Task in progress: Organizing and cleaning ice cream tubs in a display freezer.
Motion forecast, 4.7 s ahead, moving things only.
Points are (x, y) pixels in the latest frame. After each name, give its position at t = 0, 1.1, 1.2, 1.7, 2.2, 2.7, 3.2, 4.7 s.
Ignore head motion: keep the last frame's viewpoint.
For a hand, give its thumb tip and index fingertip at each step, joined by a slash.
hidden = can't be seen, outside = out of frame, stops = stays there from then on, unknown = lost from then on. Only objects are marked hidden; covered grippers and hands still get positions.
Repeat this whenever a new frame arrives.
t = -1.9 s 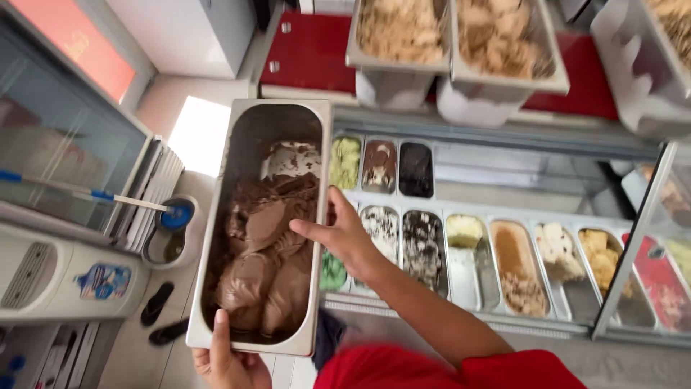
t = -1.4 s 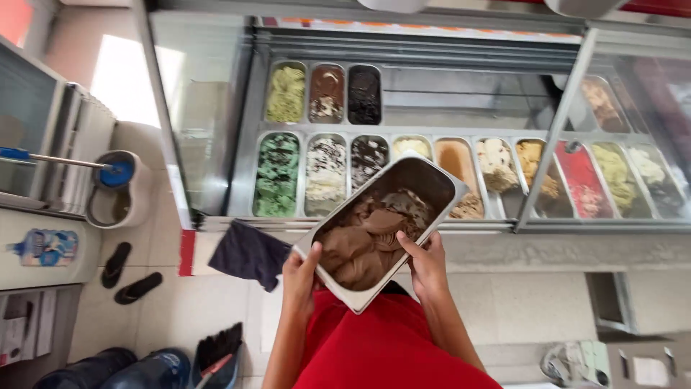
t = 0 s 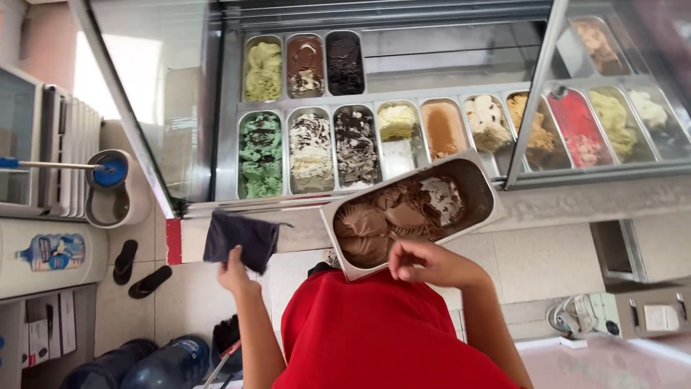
steel tub of chocolate ice cream: (410, 214) (410, 214) (410, 214) (418, 199) (416, 195) (416, 199) (409, 200) (406, 198)
dark navy cloth: (242, 239) (608, 204) (568, 172) (425, 145) (482, 121) (454, 155) (466, 148) (472, 152)
left hand: (237, 242)/(228, 252) (575, 198)/(563, 163) (493, 182)/(479, 161) (352, 210)/(343, 230) (337, 205)/(344, 224) (343, 205)/(344, 228) (346, 215)/(341, 230) (344, 208)/(339, 227)
right hand: (394, 274)/(394, 272) (607, 171)/(563, 174) (589, 135)/(553, 144) (418, 160)/(412, 142) (468, 135)/(465, 123) (457, 157)/(439, 148) (460, 155)/(462, 141) (473, 165)/(459, 154)

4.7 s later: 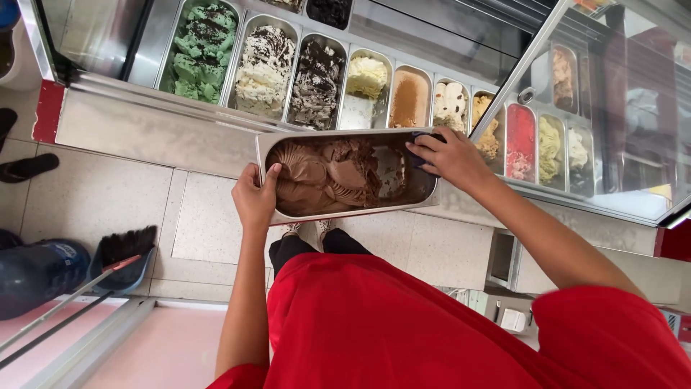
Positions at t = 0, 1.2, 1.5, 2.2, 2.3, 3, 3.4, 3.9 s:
steel tub of chocolate ice cream: (348, 174) (355, 173) (360, 174) (363, 175) (359, 177) (358, 177) (368, 172) (328, 169)
dark navy cloth: (425, 147) (408, 213) (449, 212) (331, 244) (355, 230) (467, 216) (453, 153) (437, 185)
left hand: (277, 166)/(265, 186) (287, 162)/(276, 179) (287, 162)/(279, 177) (287, 163)/(278, 180) (287, 166)/(277, 181) (263, 204)/(284, 210) (322, 191)/(303, 212) (250, 155)/(258, 161)
right hand: (422, 161)/(413, 146) (392, 219)/(405, 199) (432, 212)/(445, 193) (328, 250)/(326, 239) (351, 236)/(352, 221) (483, 208)/(472, 187) (445, 153)/(458, 138) (425, 190)/(427, 170)

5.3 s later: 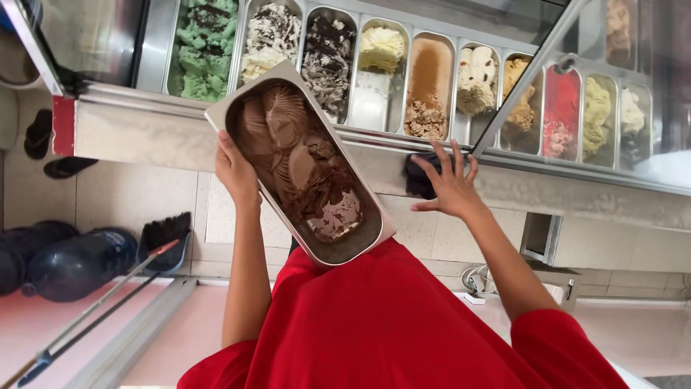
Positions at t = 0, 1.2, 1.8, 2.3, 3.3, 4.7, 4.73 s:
steel tub of chocolate ice cream: (302, 168) (427, 1) (405, 10) (393, 27) (391, 34) (382, 8) outside
left hand: (224, 133)/(238, 130) (390, 38)/(381, 56) (373, 5)/(375, 24) (362, 9)/(364, 28) (357, 52)/(355, 50) (354, 34)/(352, 36) (356, 34)/(354, 37)
right hand: (410, 200)/(417, 157) (445, 36)/(451, 50) (416, 22)/(421, 34) (402, 32)/(402, 41) (395, 67)/(403, 68) (374, 26)/(383, 22) (368, 26)/(378, 21)

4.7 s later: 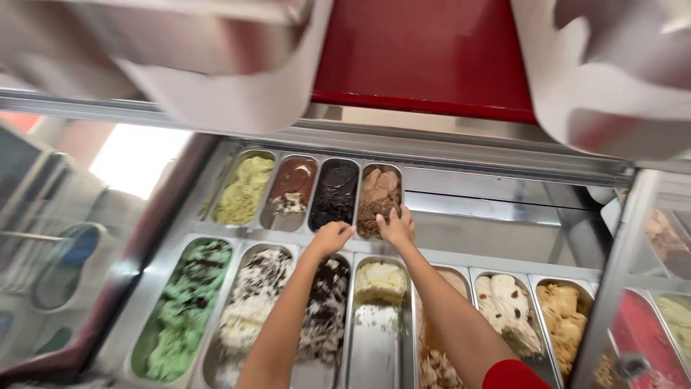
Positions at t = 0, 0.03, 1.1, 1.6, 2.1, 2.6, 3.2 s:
steel tub of chocolate ice cream: (379, 200) (385, 182) stops
left hand: (349, 230)/(349, 231) (350, 231)/(350, 232) outside (511, 332)/(491, 315) (531, 335)/(530, 335) (581, 369)/(529, 346) outside
right hand: (377, 215)/(389, 208) (370, 217)/(383, 209) outside outside outside outside unknown

